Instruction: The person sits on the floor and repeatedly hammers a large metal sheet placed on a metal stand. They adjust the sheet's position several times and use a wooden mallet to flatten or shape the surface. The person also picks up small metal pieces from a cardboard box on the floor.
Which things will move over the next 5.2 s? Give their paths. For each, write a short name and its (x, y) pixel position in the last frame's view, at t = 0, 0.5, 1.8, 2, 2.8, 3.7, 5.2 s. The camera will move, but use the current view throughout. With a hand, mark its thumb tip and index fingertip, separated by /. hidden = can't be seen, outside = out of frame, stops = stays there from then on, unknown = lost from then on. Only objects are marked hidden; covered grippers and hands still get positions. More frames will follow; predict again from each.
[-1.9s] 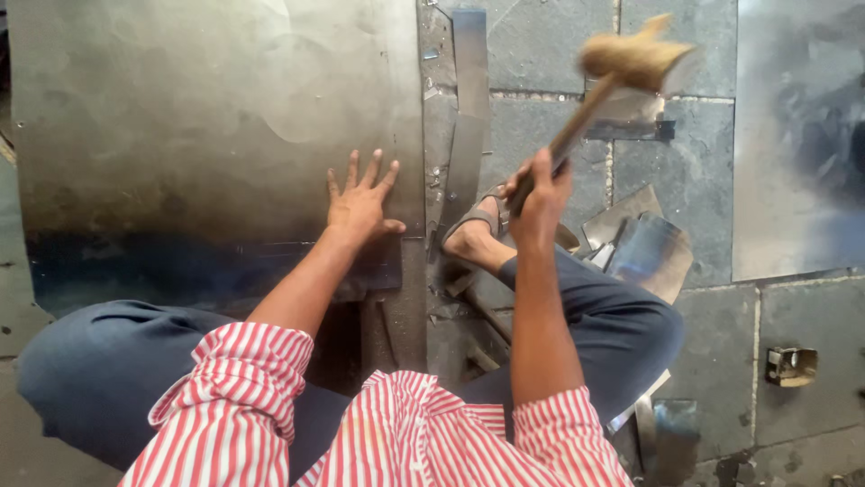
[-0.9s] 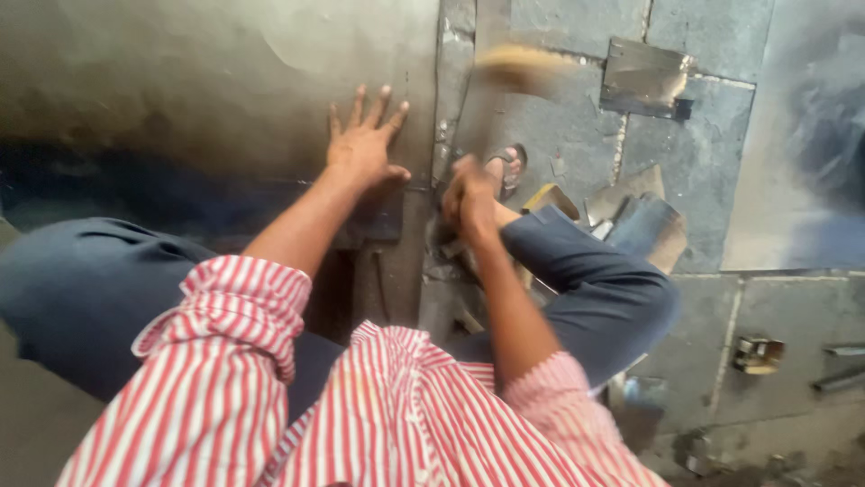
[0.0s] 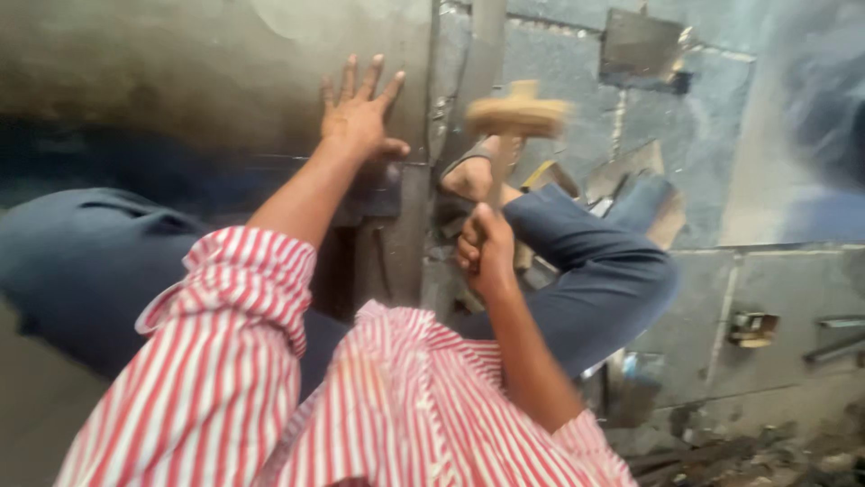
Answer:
wooden mallet: (508, 142) (459, 175) (480, 29) (447, 22) outside outside hidden
right hand: (477, 204)/(473, 222) (429, 233)/(432, 235) (457, 111)/(463, 115) (452, 93)/(455, 100) (449, 18)/(455, 32) outside outside

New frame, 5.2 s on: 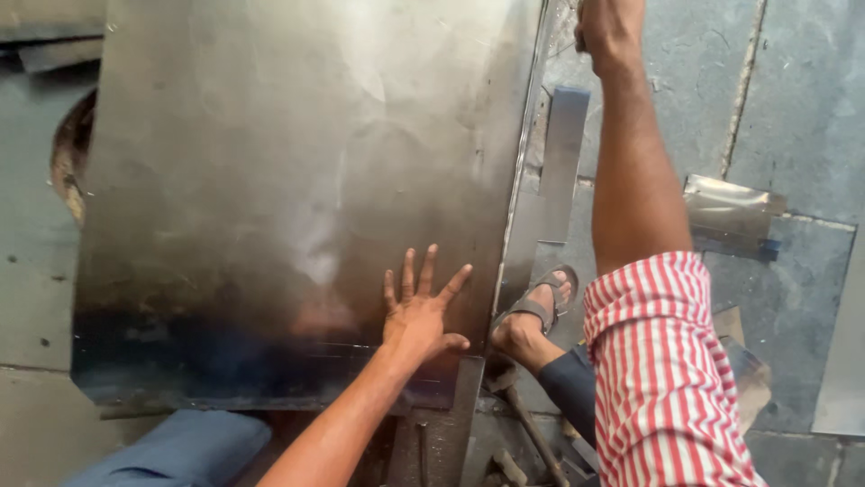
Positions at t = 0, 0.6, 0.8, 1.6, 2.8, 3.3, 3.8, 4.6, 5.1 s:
wooden mallet: hidden outside (605, 165) (531, 288) (529, 297) stops
large metal sheet: (304, 203) (304, 203) (304, 203) (310, 197) (270, 243) (263, 242) (266, 230) stops
left hand: (470, 350)/(472, 267) (467, 354)/(470, 270) (465, 352)/(472, 272) (146, 252)/(101, 257) (89, 273)/(49, 249) (81, 245)/(28, 237) (106, 223)/(83, 216) (101, 230)/(109, 230) (105, 221)/(120, 225)
right hand: outside/(588, 22) (597, 21)/(598, 41) (544, 233)/(557, 247) (487, 339)/(496, 337) (490, 339)/(506, 339) (491, 341)/(498, 345) (489, 337)/(500, 343) (484, 342)/(497, 338) (485, 345)/(495, 342)

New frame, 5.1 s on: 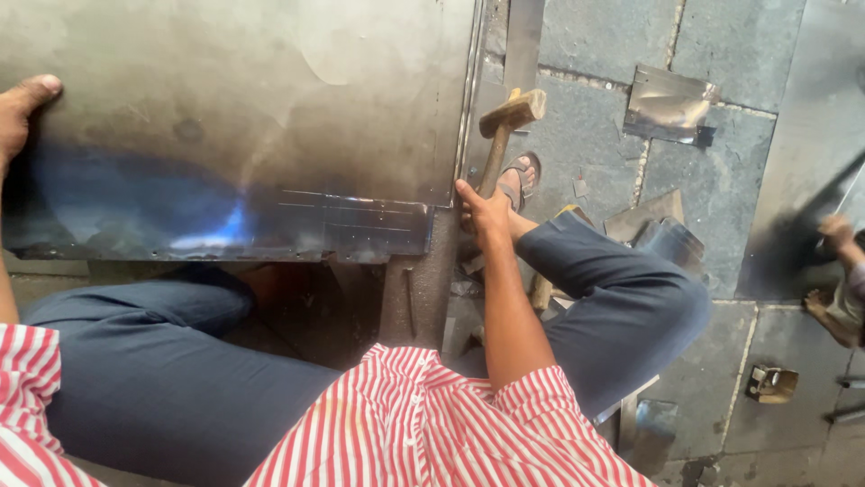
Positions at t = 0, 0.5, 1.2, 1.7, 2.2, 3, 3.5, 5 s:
wooden mallet: (501, 135) (505, 133) (506, 40) (574, 100) (577, 132) (553, 189) (503, 217) outside
large metal sheet: (232, 119) (249, 130) (259, 137) stops
right hand: (460, 183)/(468, 186) (460, 183)/(469, 185) (512, 105)/(517, 108) (508, 153)/(518, 155) (504, 205)/(506, 204) (495, 257)/(498, 253) (478, 287)/(485, 285) (505, 46)/(510, 55)

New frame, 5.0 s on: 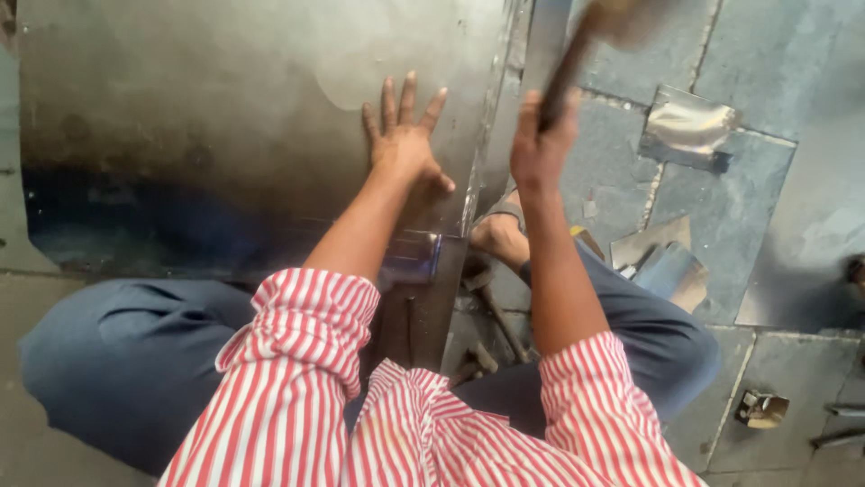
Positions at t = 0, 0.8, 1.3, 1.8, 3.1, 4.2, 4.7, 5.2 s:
wooden mallet: (588, 41) outside outside outside hidden (585, 222) stops
large metal sheet: (257, 133) (257, 133) (257, 133) (257, 133) (257, 133) (269, 110) (302, 116) (274, 123)
left hand: (448, 201)/(439, 99) (451, 200)/(440, 97) (449, 196)/(441, 92) (452, 196)/(441, 93) (453, 193)/(441, 90) (104, 158)/(24, 184) (131, 157)/(63, 179) unknown
right hand: (528, 94)/(531, 102) (565, 6)/(562, 18) outside outside outside (479, 167)/(479, 166) (511, 156)/(494, 155) (527, 149)/(516, 150)

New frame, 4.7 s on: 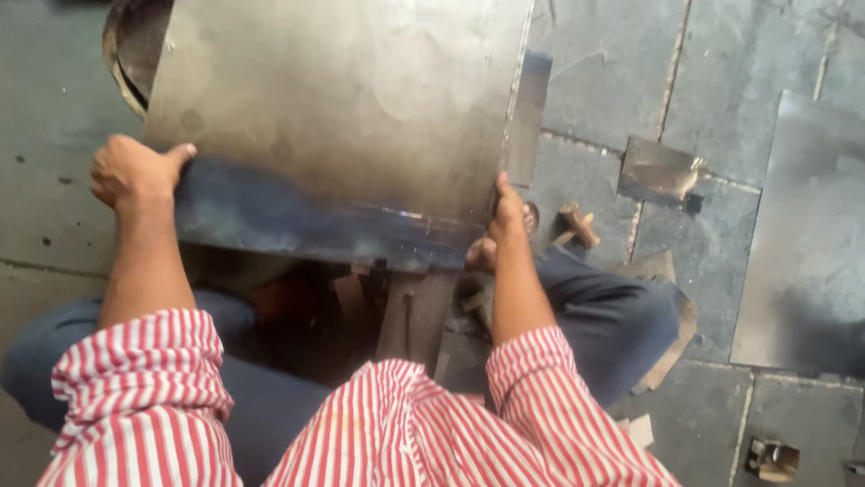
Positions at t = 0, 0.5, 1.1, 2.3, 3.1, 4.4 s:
large metal sheet: (331, 129) (311, 130) (280, 132) (438, 204) hidden (384, 225)
large metal sheet: hidden (474, 155) (489, 160) (516, 105) stops
right hand: (504, 174)/(490, 177) (517, 168)/(508, 171) (535, 151)/(527, 165) (544, 419)/(546, 422) (478, 458)/(480, 462) (591, 370)/(594, 370)

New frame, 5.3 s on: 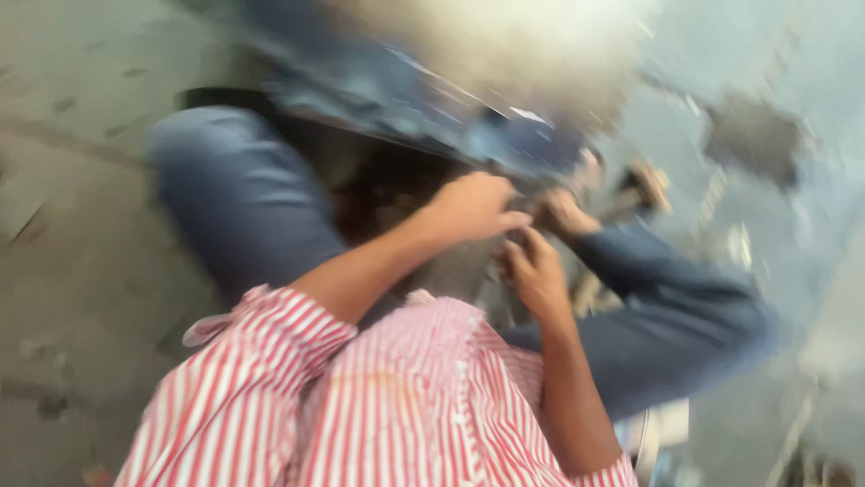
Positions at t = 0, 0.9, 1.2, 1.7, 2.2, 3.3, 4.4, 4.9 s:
large metal sheet: (426, 61) (426, 61) (426, 61) (426, 61) outside outside (503, 109) (495, 116)
thin metal punch: (518, 233) (461, 162) (470, 163) (488, 167) (589, 170) (554, 161) hidden hidden
small metal hammer: hidden hidden hidden hidden hidden hidden (499, 366) (493, 340)
left hand: (524, 224)/(495, 211) (452, 75)/(454, 73) unknown
right hand: (507, 244)/(502, 225) (449, 164)/(447, 153) unknown

